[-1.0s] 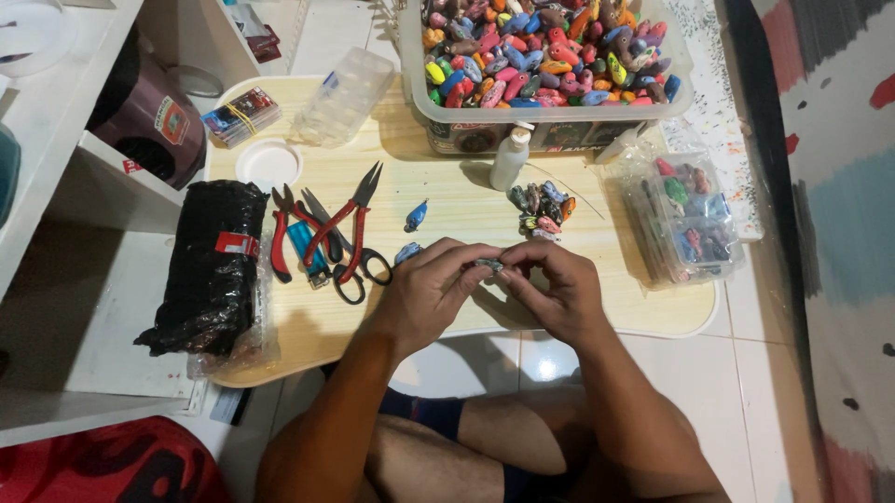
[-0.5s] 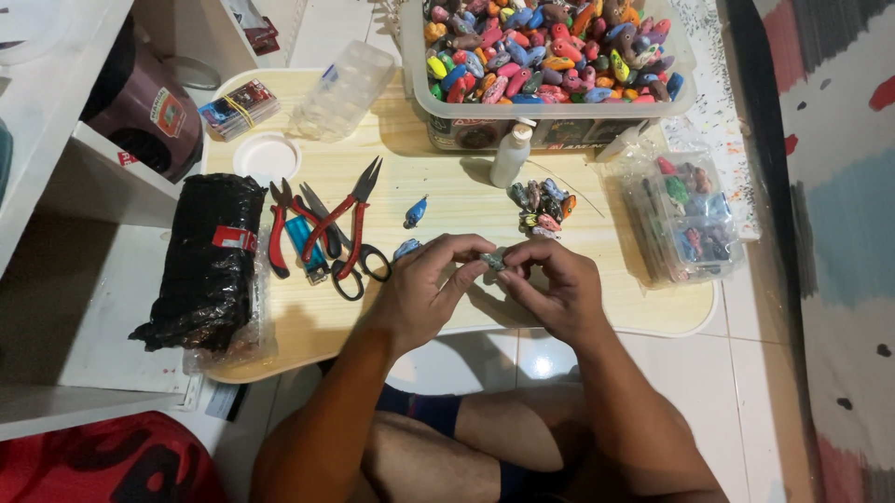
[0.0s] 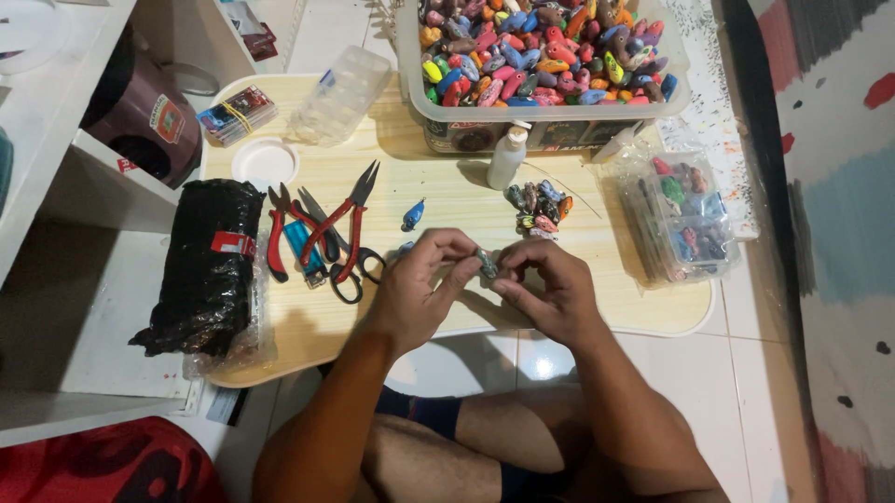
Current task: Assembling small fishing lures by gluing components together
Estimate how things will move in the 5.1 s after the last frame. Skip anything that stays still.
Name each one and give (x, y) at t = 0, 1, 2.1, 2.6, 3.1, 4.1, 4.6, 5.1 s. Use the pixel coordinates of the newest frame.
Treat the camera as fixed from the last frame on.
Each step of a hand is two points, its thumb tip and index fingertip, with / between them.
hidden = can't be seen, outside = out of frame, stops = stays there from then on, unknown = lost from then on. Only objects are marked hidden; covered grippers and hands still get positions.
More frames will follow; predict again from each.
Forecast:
left hand: (475, 264)/(476, 248) (483, 270)/(490, 266) (488, 271)/(492, 264) (482, 264)/(498, 252) (482, 270)/(496, 261) (473, 270)/(485, 272) (483, 271)/(479, 248) (485, 274)/(494, 252)
right hand: (493, 283)/(505, 266) (499, 281)/(501, 265) (492, 278)/(484, 262) (497, 273)/(504, 256) (493, 278)/(501, 256) (496, 284)/(482, 287) (505, 270)/(503, 258) (507, 271)/(508, 256)

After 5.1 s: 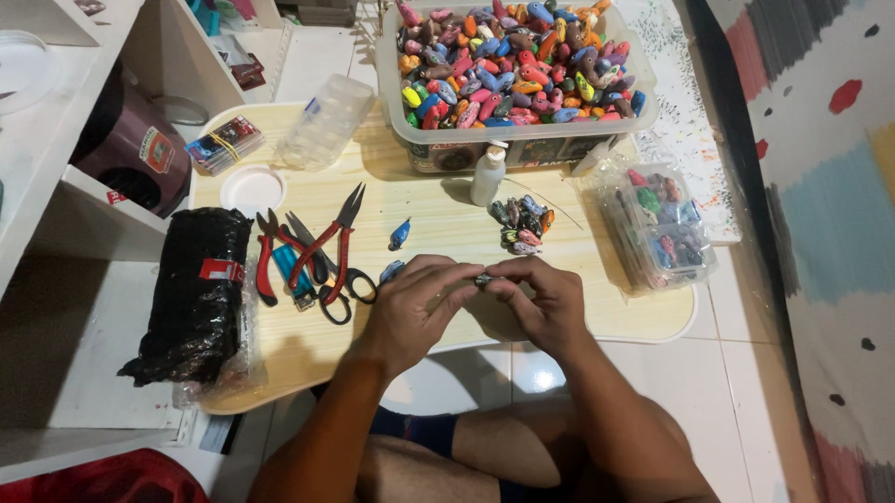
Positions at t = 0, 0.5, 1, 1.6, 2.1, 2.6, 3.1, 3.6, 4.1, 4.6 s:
small gray-green fishing lure: (482, 279) (481, 277) (482, 276) (477, 277) (477, 276) (479, 276) (476, 277) (477, 274) (478, 275) (537, 230)
left hand: (468, 288)/(476, 267) (461, 283)/(469, 265) (462, 283)/(471, 264) (465, 286)/(468, 270) (462, 283)/(466, 271) (466, 284)/(472, 272) (462, 285)/(468, 274) (469, 285)/(465, 258) (463, 283)/(465, 270) (403, 252)/(410, 229)
right hand: (490, 284)/(490, 269) (485, 286)/(484, 265) (477, 285)/(480, 265) (488, 282)/(485, 271) (488, 282)/(484, 268) (488, 279)/(484, 267) (487, 280)/(481, 270) (490, 278)/(485, 264) (488, 280)/(486, 266) (541, 233)/(547, 219)

